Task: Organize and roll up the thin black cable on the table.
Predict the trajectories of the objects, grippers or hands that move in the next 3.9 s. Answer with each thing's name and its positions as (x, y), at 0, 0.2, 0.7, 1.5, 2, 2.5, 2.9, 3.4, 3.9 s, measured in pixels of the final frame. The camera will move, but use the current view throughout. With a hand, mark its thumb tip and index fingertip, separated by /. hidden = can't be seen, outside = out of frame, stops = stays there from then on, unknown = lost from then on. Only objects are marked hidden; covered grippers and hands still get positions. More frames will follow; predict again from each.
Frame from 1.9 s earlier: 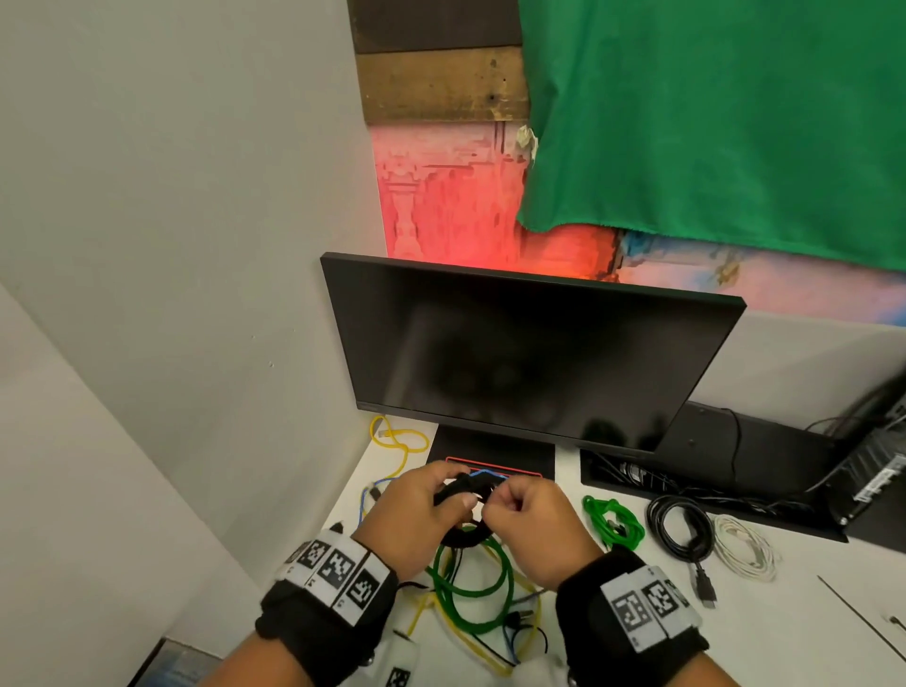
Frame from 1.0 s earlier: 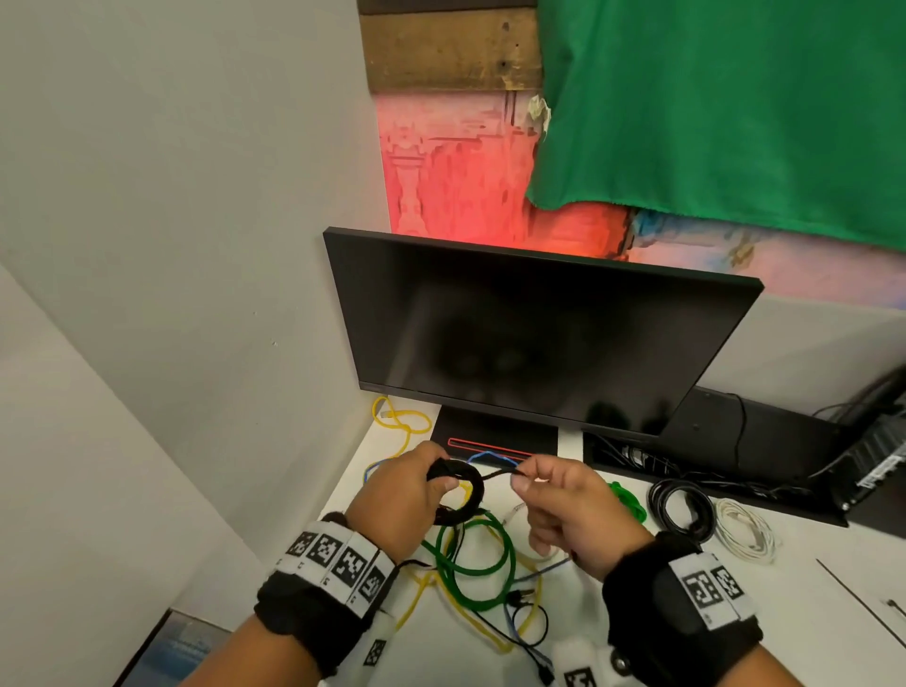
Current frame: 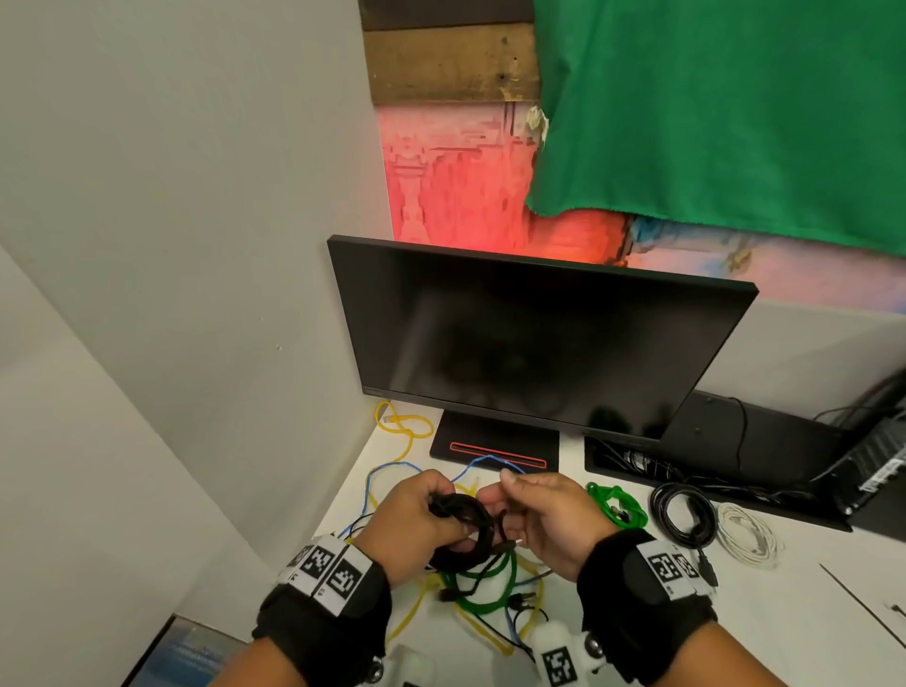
thin black cable: (464, 533) (456, 518) (477, 544) (469, 498) (465, 493) (462, 492) (475, 524) (472, 500) (486, 501)
left hand: (464, 530)/(452, 512) (452, 514)/(442, 505) (488, 532)/(489, 526) (466, 498)/(458, 488) (462, 489)/(457, 457) (458, 471)/(469, 440) (479, 505)/(486, 504) (455, 483)/(465, 477) (471, 460)/(480, 472)
right hand: (497, 477)/(479, 499) (499, 485)/(495, 488) (516, 469)/(513, 483) (474, 504)/(464, 499) (457, 507)/(464, 496) (534, 465)/(535, 486) (543, 452)/(533, 459) (490, 510)/(487, 510) (491, 495)/(490, 498)

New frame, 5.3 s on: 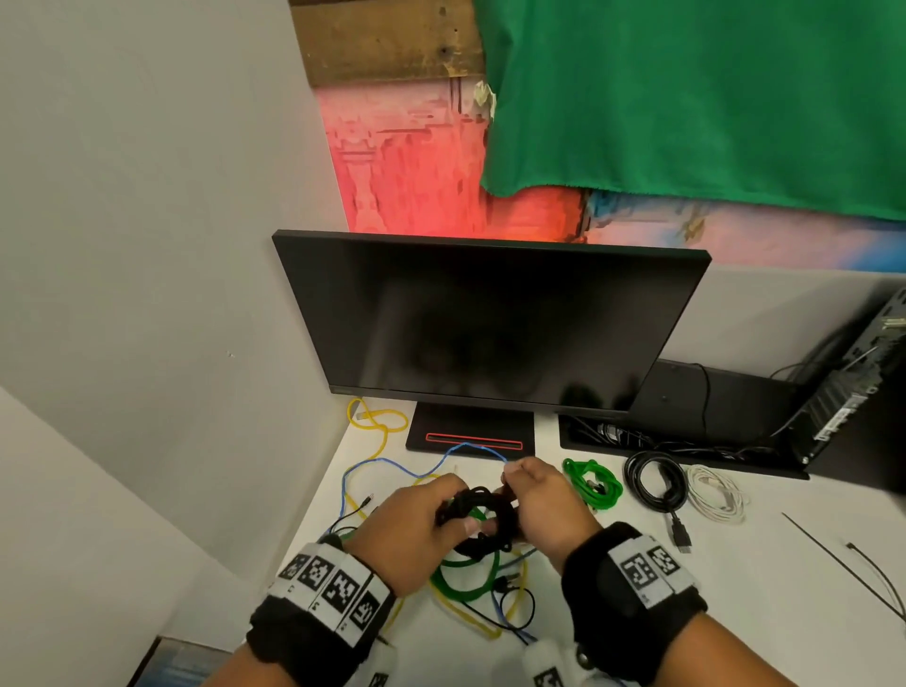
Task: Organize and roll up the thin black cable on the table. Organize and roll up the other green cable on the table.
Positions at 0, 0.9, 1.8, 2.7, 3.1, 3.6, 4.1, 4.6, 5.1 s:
thin black cable: (478, 521) (502, 545) (537, 559) (642, 547) stops
green cable: (466, 574) (466, 574) (466, 574) (466, 574) (466, 574) (466, 574) (377, 535) (453, 484) (433, 503)
left hand: (477, 519)/(472, 506) (496, 477)/(481, 508) (521, 473)/(529, 499) (507, 614)/(515, 561) (490, 656)/(488, 600) (455, 620)/(470, 598) (370, 545)/(365, 514) (360, 463)/(353, 486) (340, 423)/(350, 456)
right hand: (507, 462)/(499, 481) (486, 468)/(488, 503) (531, 491)/(528, 545) (646, 550)/(672, 550) (591, 679)/(598, 671) (525, 594)/(515, 576) (395, 545)/(404, 556) (474, 415)/(470, 424) (489, 492)/(489, 494)

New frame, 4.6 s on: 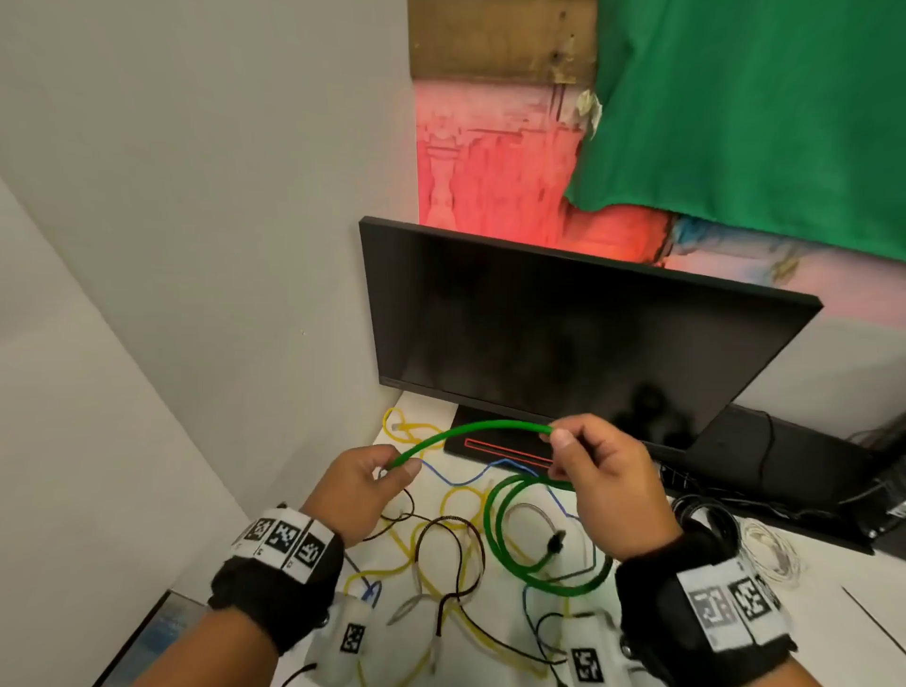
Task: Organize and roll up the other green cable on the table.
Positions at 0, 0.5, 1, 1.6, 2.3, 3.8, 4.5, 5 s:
green cable: (521, 503) (515, 524) (511, 502) (487, 490) (505, 479) (485, 551) (488, 629) (498, 600)
left hand: (413, 462)/(404, 484) (412, 421)/(421, 456) (422, 398)/(446, 421) (475, 458)/(471, 488) (485, 476)/(480, 437) (422, 412)/(411, 435) (511, 630)/(455, 574) (476, 581)/(455, 576)
right hand: (550, 434)/(544, 443) (544, 515)/(546, 517) (516, 481)/(526, 468) (470, 485)/(480, 450) (514, 456)/(515, 488) (530, 597)/(508, 571) (525, 598)/(508, 595) (510, 579)/(517, 592)

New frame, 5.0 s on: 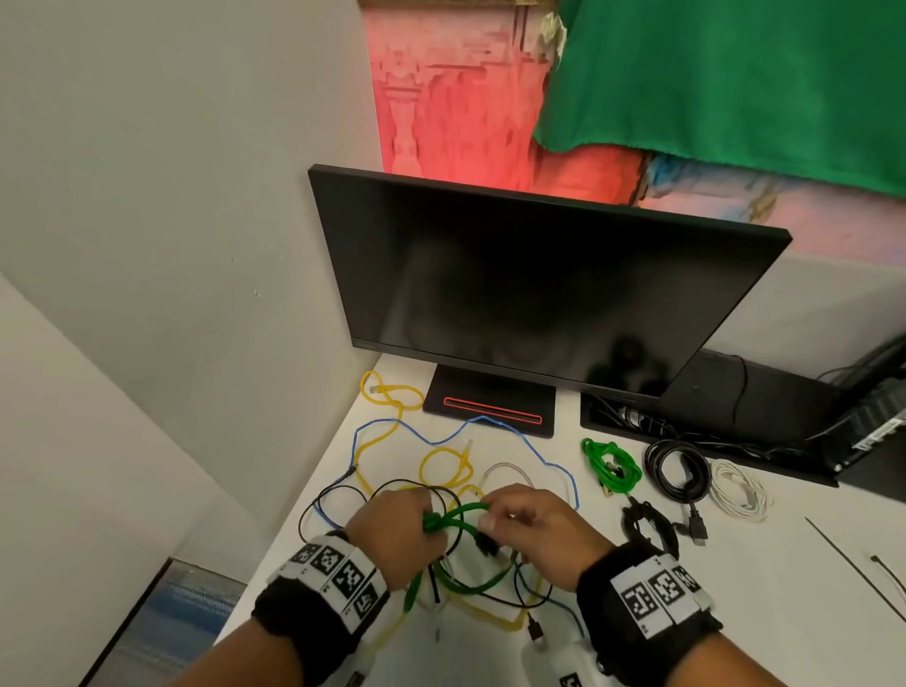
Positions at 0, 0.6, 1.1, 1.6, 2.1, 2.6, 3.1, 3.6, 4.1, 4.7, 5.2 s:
green cable: (459, 544) (421, 457) (389, 415) (448, 447) (456, 444) (386, 386) (443, 428) (457, 441) (455, 432) (449, 394) (507, 603)
left hand: (449, 530)/(428, 526) (363, 389)/(379, 417) (363, 363)/(390, 387) (432, 384)/(461, 440) (457, 369)/(459, 437) (355, 337)/(377, 373) (447, 382)/(452, 426) (452, 365)/(447, 430) (430, 361)/(449, 425) (418, 343)/(437, 404) (473, 436)/(448, 459)
right hand: (478, 525)/(486, 537) (524, 466)/(530, 441) (457, 521)/(454, 509) (456, 402)/(476, 412) (461, 396)/(464, 429) (518, 440)/(537, 448) (422, 451)/(422, 479) (462, 401)/(474, 401) (466, 387)/(459, 416) (485, 428)/(485, 439) (419, 503)/(413, 527)

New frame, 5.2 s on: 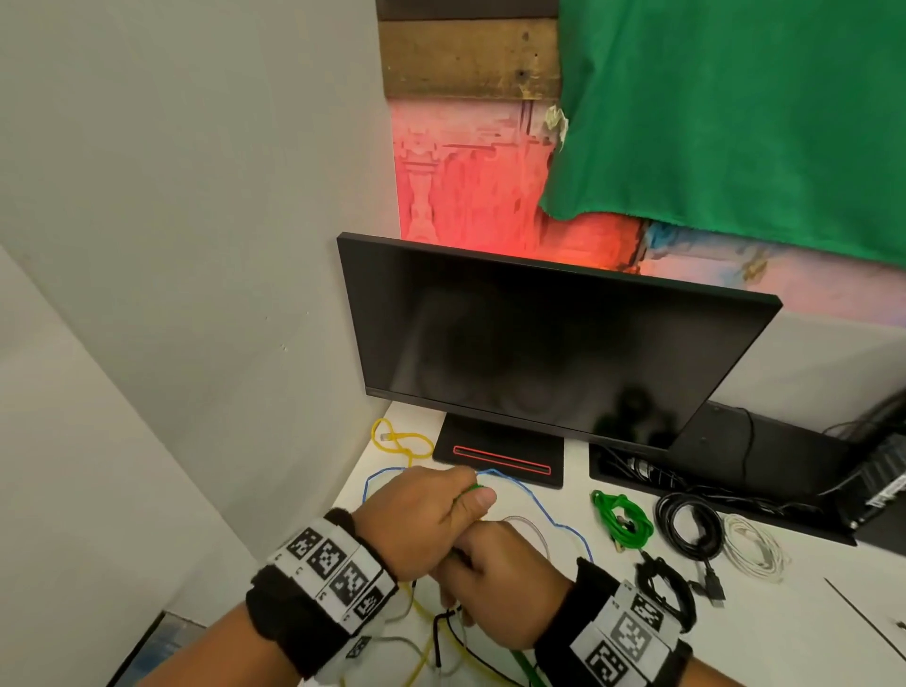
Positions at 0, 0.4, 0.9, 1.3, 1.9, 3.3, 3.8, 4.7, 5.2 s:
green cable: (524, 666) (417, 593) (451, 519) (474, 513) (460, 493) (471, 466) (482, 476) (492, 526) (482, 519)
left hand: (489, 490)/(463, 513) (462, 589)/(414, 591) (446, 497)/(438, 515) (467, 491)/(464, 513) (453, 468)/(450, 501) (476, 475)/(468, 476) (486, 500)/(482, 496) (498, 556)/(512, 449) (466, 504)/(477, 474)
right hand: (435, 558)/(428, 583) (497, 591)/(483, 580) (489, 526)/(488, 524) (496, 475)/(491, 486) (478, 528)/(462, 487) (514, 453)/(511, 458) (515, 464)/(512, 455) (492, 554)/(481, 530) (497, 528)/(479, 480)

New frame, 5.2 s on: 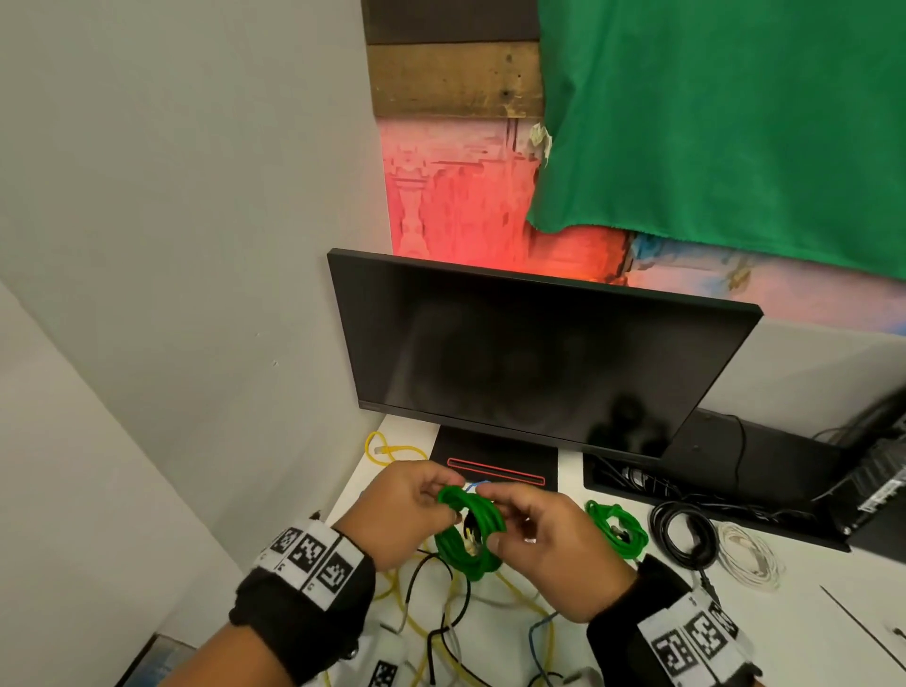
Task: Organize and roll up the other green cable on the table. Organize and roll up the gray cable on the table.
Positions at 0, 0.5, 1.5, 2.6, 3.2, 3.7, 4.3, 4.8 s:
green cable: (470, 531) (475, 531) (489, 532) (502, 629) (770, 627) stops
gray cable: (516, 563) (516, 563) (516, 563) (516, 563) (516, 563) (516, 563) (496, 556) (486, 477)
left hand: (457, 517)/(468, 486) (471, 528)/(478, 529) (485, 459)/(481, 497) (514, 546)/(486, 601) (459, 653)/(476, 608) (468, 666)/(479, 638) (456, 618)/(470, 615) (474, 485)/(485, 481)
right hand: (487, 540)/(469, 492) (504, 527)/(467, 485) (507, 444)/(481, 499) (514, 579)/(520, 610) (787, 644)/(787, 672) (623, 627)/(618, 617) (518, 537)/(519, 539) (509, 494)/(490, 486)

